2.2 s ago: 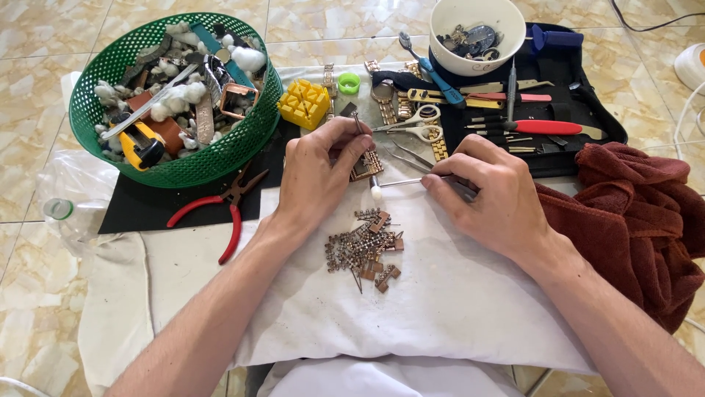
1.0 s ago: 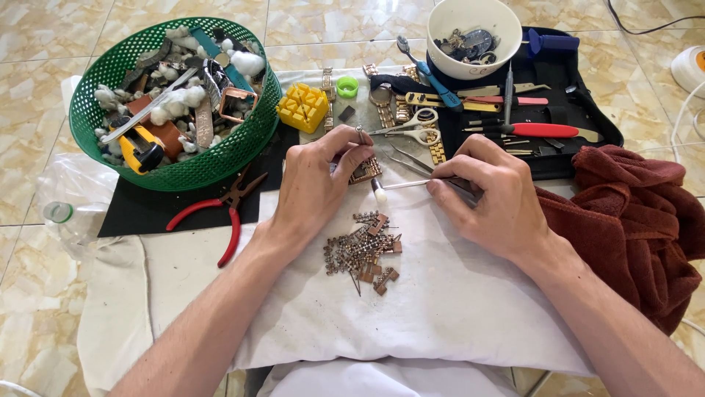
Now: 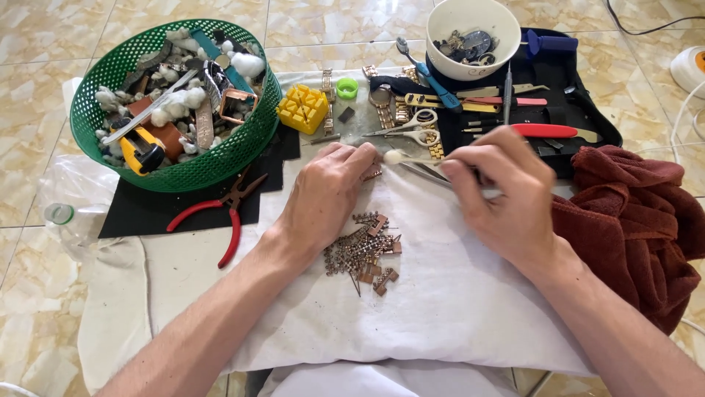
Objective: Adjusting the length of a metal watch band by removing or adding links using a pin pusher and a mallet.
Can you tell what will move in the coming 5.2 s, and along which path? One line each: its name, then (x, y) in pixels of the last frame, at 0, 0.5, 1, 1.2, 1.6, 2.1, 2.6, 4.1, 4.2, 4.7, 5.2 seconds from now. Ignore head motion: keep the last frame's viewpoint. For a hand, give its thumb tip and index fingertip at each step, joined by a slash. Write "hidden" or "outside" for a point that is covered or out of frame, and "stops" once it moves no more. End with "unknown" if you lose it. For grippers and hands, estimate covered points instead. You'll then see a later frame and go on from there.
small mallet with white tip: (424, 162) (432, 160) (436, 163) (422, 164) (421, 164) (428, 162) (434, 163) (428, 153) (425, 150) (428, 144) (432, 143)
left hand: (379, 161)/(378, 161) (377, 160)/(376, 164) (377, 159)/(377, 164) (375, 159)/(377, 164) (378, 159)/(380, 164) (375, 170)/(375, 158) (375, 167)/(375, 157) (364, 153)/(360, 144) (358, 151)/(355, 145) (364, 154)/(364, 145) (364, 152)/(362, 144)

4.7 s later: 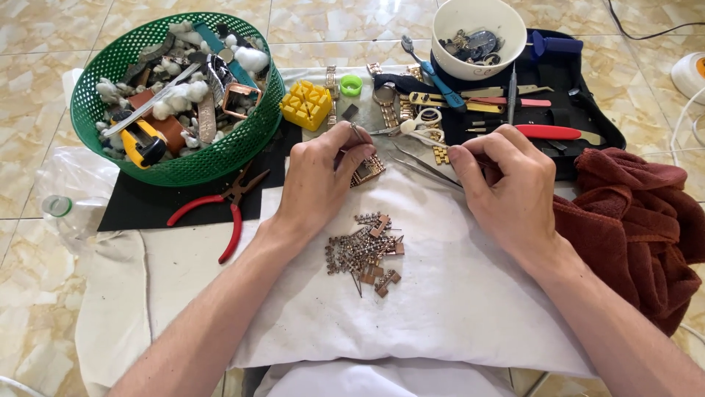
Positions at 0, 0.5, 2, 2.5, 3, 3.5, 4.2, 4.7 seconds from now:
small mallet with white tip: (434, 142) (437, 142) (436, 129) (438, 123) (441, 125) (451, 115) stops
thin metal pin punch: (356, 132) (360, 129) (375, 132) (376, 133) (377, 135) (363, 131) stops
right hand: (455, 150)/(461, 157) (457, 151)/(463, 156) (461, 146)/(455, 119) (468, 141)/(459, 124) (471, 148)/(455, 129) (475, 138)/(473, 117) stops

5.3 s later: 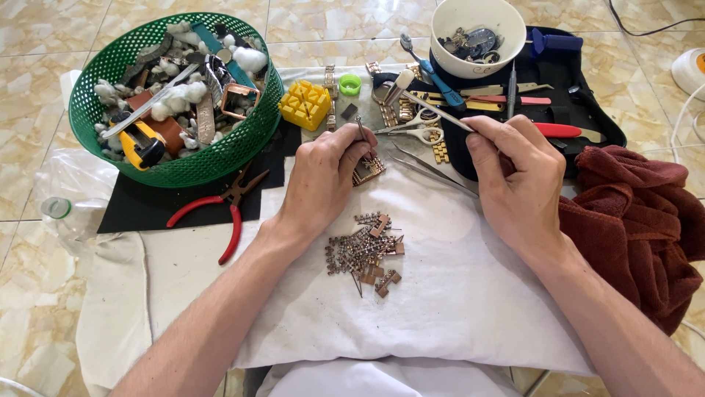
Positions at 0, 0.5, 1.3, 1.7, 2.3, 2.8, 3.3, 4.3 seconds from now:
small mallet with white tip: (443, 115) (435, 122) (446, 117) (459, 110) (448, 118) (461, 115) (465, 111) (447, 109)
thin metal pin punch: (361, 129) (370, 134) (374, 134) (375, 135) (377, 135) (377, 136) (380, 134) (368, 129)
right hand: (472, 137)/(466, 115) (466, 137)/(457, 121) (474, 135)/(467, 119) (489, 134)/(484, 117) (477, 138)/(464, 133) (492, 137)/(485, 116) (499, 135)/(486, 114) (478, 135)/(474, 110)

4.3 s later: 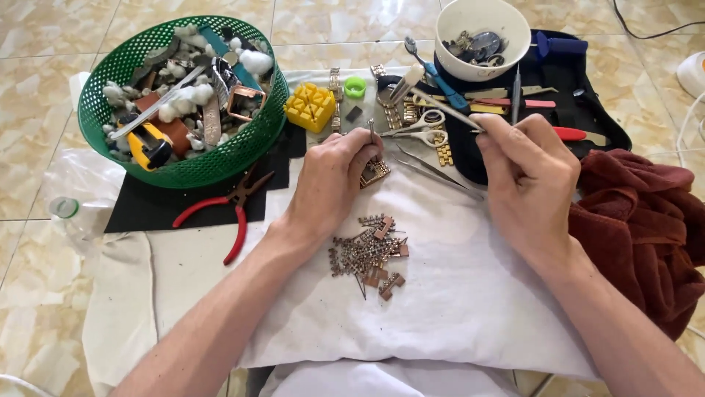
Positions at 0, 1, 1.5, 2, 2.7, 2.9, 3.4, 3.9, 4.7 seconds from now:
small mallet with white tip: (452, 111) (443, 124) (444, 125) (441, 131) (440, 137) (448, 133) (445, 129) (452, 136) (458, 137)
thin metal pin punch: (372, 131) (371, 136) (371, 136) (378, 142) (381, 145) (382, 145) (374, 134) (362, 146) hidden
rose-gold metal watch band piece: (373, 172) (374, 173) (374, 173) (376, 175) (377, 177) (377, 177) (376, 175) (371, 173) (369, 158)
curved steel tweezers: (441, 175) (441, 175) (441, 175) (441, 175) (441, 175) (441, 175) (441, 175) (441, 175) (425, 155)
left hand: (374, 154)/(380, 150) (374, 155)/(380, 155) (375, 154)/(381, 155) (374, 160)/(382, 158) (376, 166)/(384, 159) (375, 166)/(384, 159) (377, 149)/(384, 148) (348, 148)/(342, 134) (380, 171)/(369, 142)
right hand: (482, 138)/(478, 112) (471, 146)/(464, 125) (473, 146)/(464, 125) (474, 153)/(465, 133) (477, 154)/(467, 135) (484, 149)/(474, 131) (477, 145)/(462, 134) (477, 146)/(475, 135) (423, 161)/(425, 152)

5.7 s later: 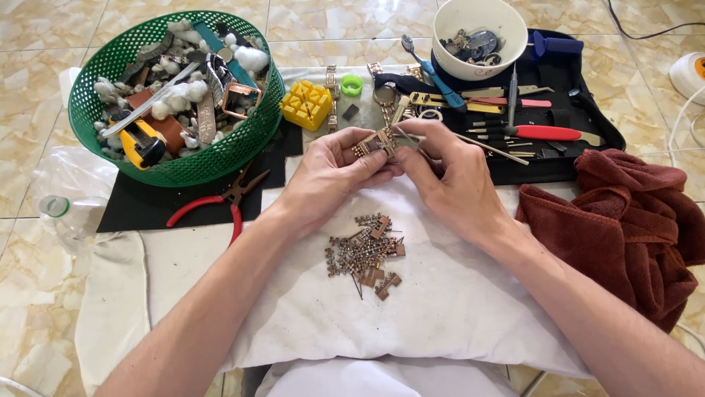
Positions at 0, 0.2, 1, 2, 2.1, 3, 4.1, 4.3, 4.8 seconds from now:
curved steel tweezers: (414, 142) (410, 148) (410, 154) (408, 155) (407, 154) (409, 154) (410, 157) (412, 142) (410, 150)
left hand: (383, 152)/(383, 139) (383, 154)/(383, 135) (388, 156)/(387, 145) (387, 157)/(387, 148) (387, 158)/(387, 149) (388, 160)/(387, 149) (392, 159)/(389, 149) (397, 161)/(395, 149) (388, 157)/(387, 145)
right hand: (406, 151)/(395, 128) (399, 153)/(383, 129) (399, 161)/(387, 130) (399, 163)/(385, 130) (400, 162)/(385, 130) (402, 162)/(388, 127) (400, 167)/(387, 132) (409, 148)/(395, 117) (401, 159)/(389, 127)

